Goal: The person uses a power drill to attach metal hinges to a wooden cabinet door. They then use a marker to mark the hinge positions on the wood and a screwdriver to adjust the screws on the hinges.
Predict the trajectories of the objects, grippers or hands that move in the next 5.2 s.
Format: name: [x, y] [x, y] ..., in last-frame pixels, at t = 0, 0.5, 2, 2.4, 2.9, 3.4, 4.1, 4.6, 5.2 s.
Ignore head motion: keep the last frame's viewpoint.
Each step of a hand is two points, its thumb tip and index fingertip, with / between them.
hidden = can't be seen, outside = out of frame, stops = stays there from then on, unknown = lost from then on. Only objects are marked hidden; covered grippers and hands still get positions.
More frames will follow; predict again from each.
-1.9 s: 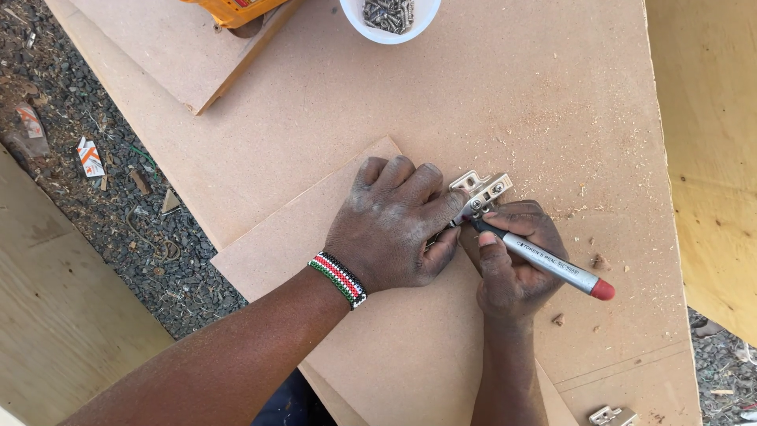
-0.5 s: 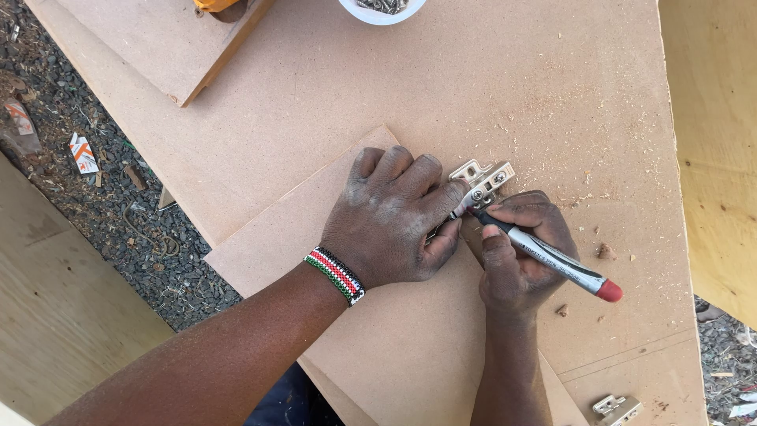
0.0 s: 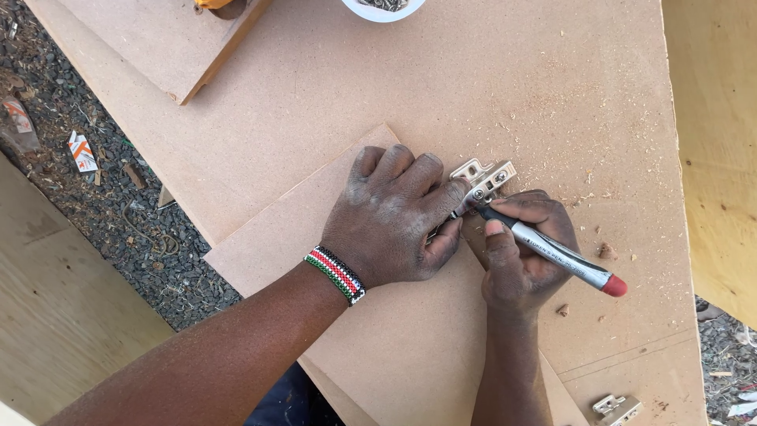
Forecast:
silver marker pen with red end: [550, 250] [555, 252] [547, 253] [543, 248] [560, 257] [551, 253] [552, 252] [564, 305] [529, 419]
left hand: [456, 220]/[458, 189] [457, 220]/[458, 190] [457, 220]/[459, 189] [457, 220]/[457, 186] [460, 220]/[462, 184] [457, 219]/[463, 183] [455, 217]/[458, 190] [454, 223]/[464, 182] [459, 226]/[465, 205]
right hand: [495, 221]/[499, 209] [498, 222]/[502, 212] [494, 222]/[497, 213] [495, 217]/[499, 207] [502, 223]/[506, 215] [497, 220]/[498, 212] [496, 220]/[498, 211] [521, 269]/[531, 252] [502, 379]/[513, 358]

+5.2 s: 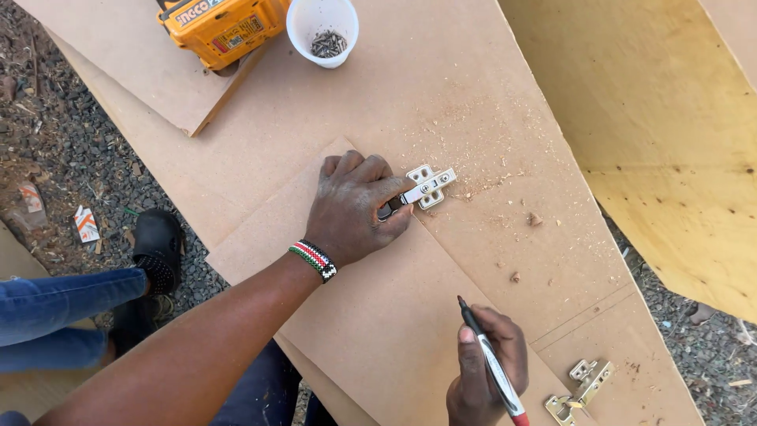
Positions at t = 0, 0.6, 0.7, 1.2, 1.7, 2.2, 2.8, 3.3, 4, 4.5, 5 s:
silver marker pen with red end: [493, 361] [478, 323] [479, 320] [504, 327] [483, 346] [478, 246] [472, 241] [470, 245] stops
left hand: [408, 204]/[410, 188] [416, 202]/[410, 181] [419, 202]/[410, 182] [411, 190]/[407, 191] [416, 210]/[408, 191] stops
right hand: [464, 330]/[474, 313] [450, 294]/[456, 280] [450, 292]/[456, 277] [471, 290]/[476, 277] [452, 308]/[449, 300] [441, 217]/[443, 215] [435, 212]/[442, 214] [435, 216]/[441, 218] stops

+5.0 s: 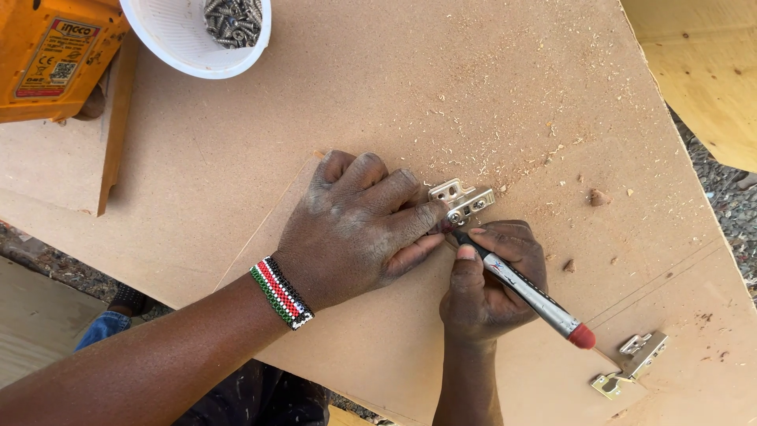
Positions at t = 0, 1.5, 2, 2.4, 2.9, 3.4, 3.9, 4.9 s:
silver marker pen with red end: [522, 288] [528, 288] [527, 292] [527, 288] [532, 296] [585, 423] [638, 420] [577, 383]
metal cabinet hinge: [630, 363] [630, 363] [630, 363] [630, 363] [630, 363] [630, 363] [627, 396] [483, 341]
left hand: [445, 236]/[437, 212] [449, 234]/[439, 209] [449, 234]/[435, 212] [448, 233]/[439, 210] [461, 249]/[446, 212] [516, 326]/[517, 306] [569, 422]/[566, 415] [436, 341]/[426, 326]
right hand: [470, 246]/[474, 240] [476, 247]/[480, 241] [508, 247]/[522, 224] [509, 242]/[529, 224] [507, 257]/[540, 237] [591, 383]/[606, 375] [614, 379]/[662, 395] [547, 342]/[586, 334]

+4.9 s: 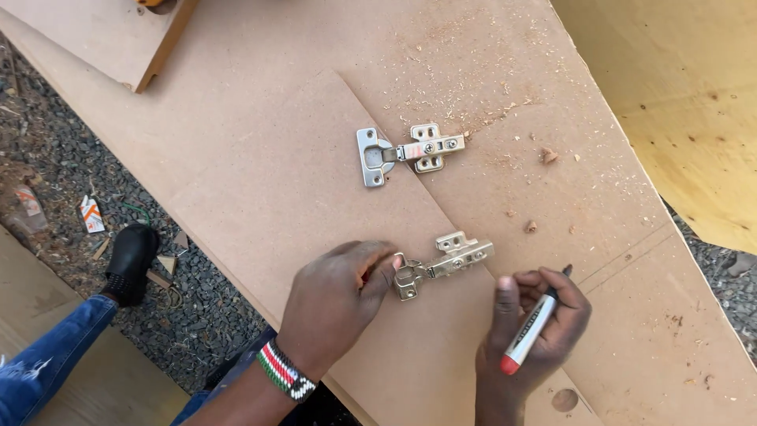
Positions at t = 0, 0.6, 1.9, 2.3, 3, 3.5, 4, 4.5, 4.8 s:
silver marker pen with red end: [533, 323] [486, 287] [487, 322] [482, 313] [487, 308] [481, 308] [493, 312] [482, 312] [480, 310]
metal cabinet hinge: [441, 263] [435, 257] [421, 259] stops
left hand: [398, 265]/[391, 256] [420, 275]/[410, 258] [412, 280]/[394, 269] [414, 284]/[404, 259] stops
right hand: [504, 278]/[542, 274] [436, 260]/[499, 242] [445, 291]/[451, 262] [428, 292]/[434, 277] [434, 287]/[442, 275] [426, 291]/[432, 279] [438, 293]/[449, 278] [428, 293]/[435, 282] [431, 288]/[438, 276]

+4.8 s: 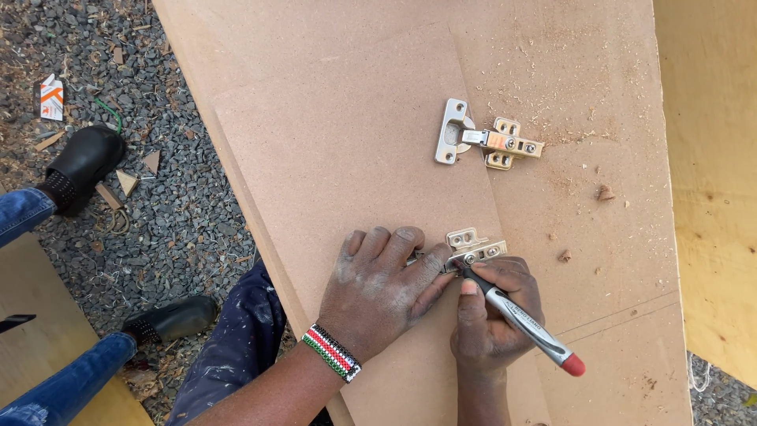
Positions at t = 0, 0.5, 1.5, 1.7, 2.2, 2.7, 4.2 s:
silver marker pen with red end: [520, 319] [542, 326] [527, 324] [535, 322] [530, 329] [539, 325] [528, 331]
right hand: [474, 283]/[478, 274] [487, 287]/[494, 277] [472, 285]/[475, 280] [479, 286]/[484, 277] [479, 289]/[487, 276] [479, 286]/[484, 279] [516, 289]/[527, 267]

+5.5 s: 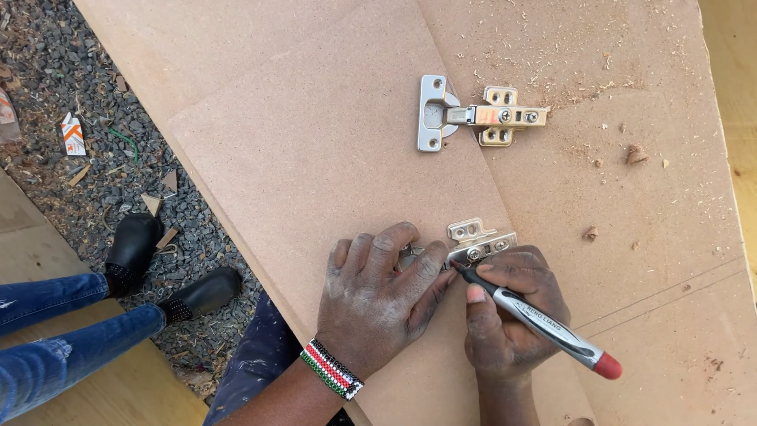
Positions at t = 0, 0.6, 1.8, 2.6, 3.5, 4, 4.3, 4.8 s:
silver marker pen with red end: [538, 321] [543, 321] [546, 265] [433, 213] [372, 34] outside outside outside
metal cabinet hinge: [464, 250] [464, 249] [460, 259] [240, 70] outside outside hidden outside
left hand: [450, 273]/[441, 246] [450, 274]/[442, 244] [450, 274]/[440, 250] [239, 96]/[230, 52] outside outside outside outside
right hand: [476, 285]/[483, 274] [479, 286]/[487, 275] [536, 293]/[485, 263] [396, 210]/[421, 166] [365, 57]/[352, 85] unknown

